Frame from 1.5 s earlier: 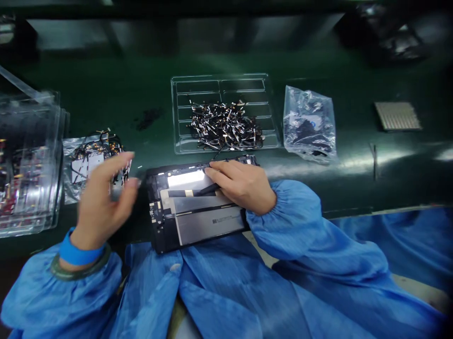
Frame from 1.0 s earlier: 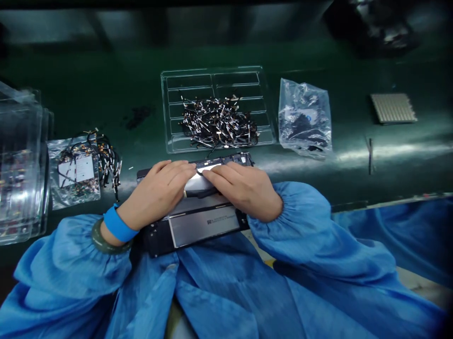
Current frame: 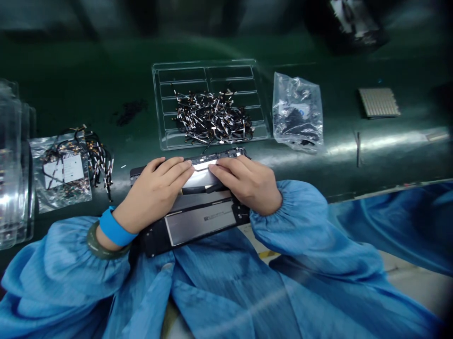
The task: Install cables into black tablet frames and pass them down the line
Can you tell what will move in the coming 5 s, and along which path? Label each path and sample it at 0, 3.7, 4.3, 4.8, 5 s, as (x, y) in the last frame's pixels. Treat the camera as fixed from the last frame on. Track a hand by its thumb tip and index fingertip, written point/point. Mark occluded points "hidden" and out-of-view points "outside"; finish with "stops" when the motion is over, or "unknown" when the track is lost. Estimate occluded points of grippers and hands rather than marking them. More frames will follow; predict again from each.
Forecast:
black tablet frame: (192, 201) (192, 10) stops
black tweezers: hidden outside (139, 114) (151, 110) (151, 121)
bunch of black cables with gold connectors: (101, 162) (83, 154) (101, 160) (101, 160) (106, 162)
left hand: (179, 183)/(196, 172) (125, 177)/(114, 161) (127, 178)/(131, 165) (128, 179)/(128, 165) (132, 179)/(140, 168)
right hand: (220, 173)/(211, 168) outside/(235, 11) (144, 116)/(147, 115) (146, 117)/(149, 116) (146, 128)/(149, 126)

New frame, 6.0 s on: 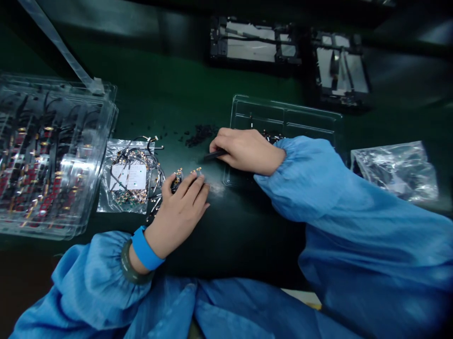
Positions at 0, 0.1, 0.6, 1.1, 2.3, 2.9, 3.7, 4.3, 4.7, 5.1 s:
black tweezers: (214, 155) (210, 164) (207, 176) (209, 189) (212, 186) (228, 131) (203, 181) (204, 197) (205, 196) (231, 141)
left hand: (206, 201)/(210, 187) (206, 201)/(208, 187) (205, 203)/(208, 186) (205, 203)/(209, 189) (203, 203)/(208, 189) (203, 203)/(209, 188) (199, 204)/(202, 188) (200, 210)/(202, 189) (197, 208)/(201, 188) (197, 208)/(200, 194)
right hand: (216, 154)/(211, 154) (211, 161)/(206, 162) (202, 167)/(201, 168) (208, 179)/(200, 173) (213, 177)/(199, 170) (223, 135)/(218, 130) (196, 174)/(197, 175) (201, 184)/(194, 174) (204, 183)/(199, 173) (228, 144)/(222, 138)

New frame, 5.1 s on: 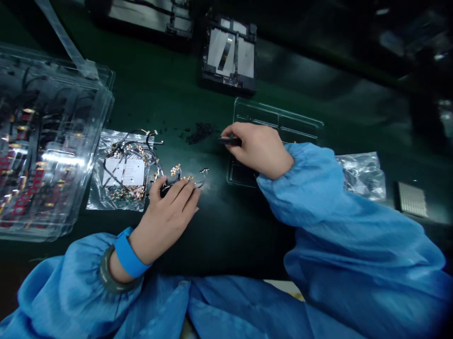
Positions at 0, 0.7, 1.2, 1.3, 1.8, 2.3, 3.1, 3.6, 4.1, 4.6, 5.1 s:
black tweezers: (230, 140) (216, 153) (218, 158) (215, 161) (200, 184) (196, 203) (199, 142) (204, 145) (202, 153) (204, 145) (199, 183)
left hand: (197, 205)/(199, 192) (192, 205)/(199, 193) (190, 204)/(199, 193) (190, 205)/(199, 194) (194, 210)/(200, 193) (194, 213)/(194, 204) (193, 211)/(199, 194) stops
right hand: (228, 143)/(222, 138) (214, 154)/(214, 152) (215, 160)/(212, 157) (213, 162)/(211, 161) (196, 179)/(195, 178) (199, 190)/(191, 178) (195, 146)/(192, 141) (197, 151)/(199, 147) (196, 156)/(192, 153) (196, 153)/(195, 146) (192, 179)/(192, 179)

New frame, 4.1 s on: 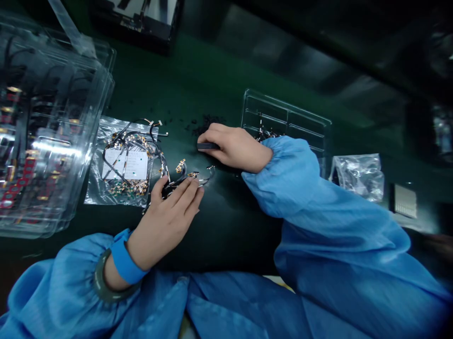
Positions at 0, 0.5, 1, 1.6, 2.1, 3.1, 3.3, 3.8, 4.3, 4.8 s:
black tweezers: (207, 147) (211, 139) (204, 179) (203, 184) (206, 193) (202, 203) (202, 204) (207, 195) (211, 139) (214, 143)
right hand: (202, 150)/(197, 147) (201, 147)/(200, 140) (198, 174)/(196, 175) (196, 175)/(192, 174) (202, 182)/(192, 176) (200, 188)/(192, 178) (200, 187)/(192, 178) (202, 188)/(190, 177) (210, 139)/(203, 135) (208, 150)/(209, 152)

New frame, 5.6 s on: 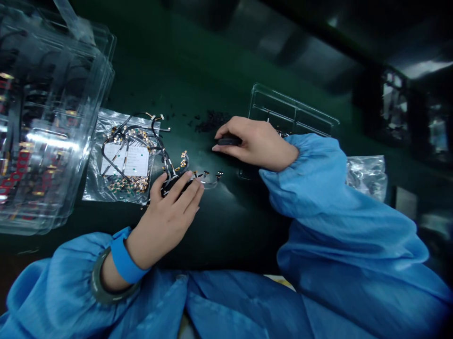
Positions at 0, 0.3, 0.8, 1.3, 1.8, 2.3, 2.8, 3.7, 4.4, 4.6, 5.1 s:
black tweezers: (228, 142) (223, 147) (205, 182) (210, 195) (212, 194) (212, 196) (205, 202) (209, 136) (218, 151) (212, 155) (202, 157)
bunch of black cables with gold connectors: (172, 179) (173, 179) (171, 180) (172, 180) (172, 179) (171, 180) (171, 181) (164, 174) stops
left hand: (196, 206)/(205, 190) (196, 206)/(205, 189) (194, 206)/(203, 189) (195, 207)/(203, 188) (197, 205)/(203, 187) (196, 205)/(203, 187) (196, 206)/(203, 187) (196, 198)/(199, 178) (197, 193)/(203, 175) stops
right hand: (213, 150)/(214, 141) (219, 147)/(214, 146) (199, 173)/(197, 173) (207, 183)/(195, 172) (213, 183)/(196, 172) (208, 187)/(195, 174) (208, 186)/(199, 171) (209, 139)/(204, 137) (212, 154)/(207, 151) (207, 156)/(204, 155) (197, 158)/(193, 157)

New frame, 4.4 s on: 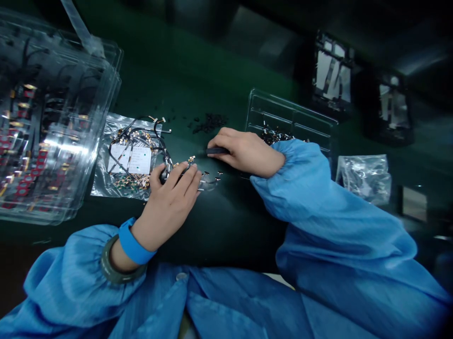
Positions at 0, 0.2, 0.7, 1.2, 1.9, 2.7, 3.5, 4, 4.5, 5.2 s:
black tweezers: (217, 151) (211, 154) (201, 156) (202, 164) (207, 170) (209, 194) (238, 247) (222, 275) (234, 301) (323, 188)
bunch of black cables with gold connectors: (168, 171) (168, 171) (168, 170) (169, 170) (167, 168) (161, 159) (154, 149) (159, 155) stops
small bunch of black-tipped cables: (210, 181) (210, 181) (210, 181) (210, 181) (210, 181) (203, 191) (222, 232) (237, 275) (250, 295) (325, 186)
left hand: (196, 190)/(202, 173) (197, 190)/(203, 174) (197, 191)/(201, 175) (197, 191)/(200, 173) (197, 191)/(200, 176) (193, 190)/(199, 173) (190, 191)/(198, 174) (215, 268)/(232, 259) (218, 279)/(251, 288) (296, 181)/(303, 157)
right hand: (211, 153)/(207, 152) (206, 156)/(203, 155) (196, 157)/(193, 157) (194, 160)/(190, 158) (204, 162)/(189, 158) (202, 195)/(195, 175) (233, 236)/(224, 227) (228, 278)/(224, 258) (237, 283)/(224, 268) (316, 186)/(306, 175)

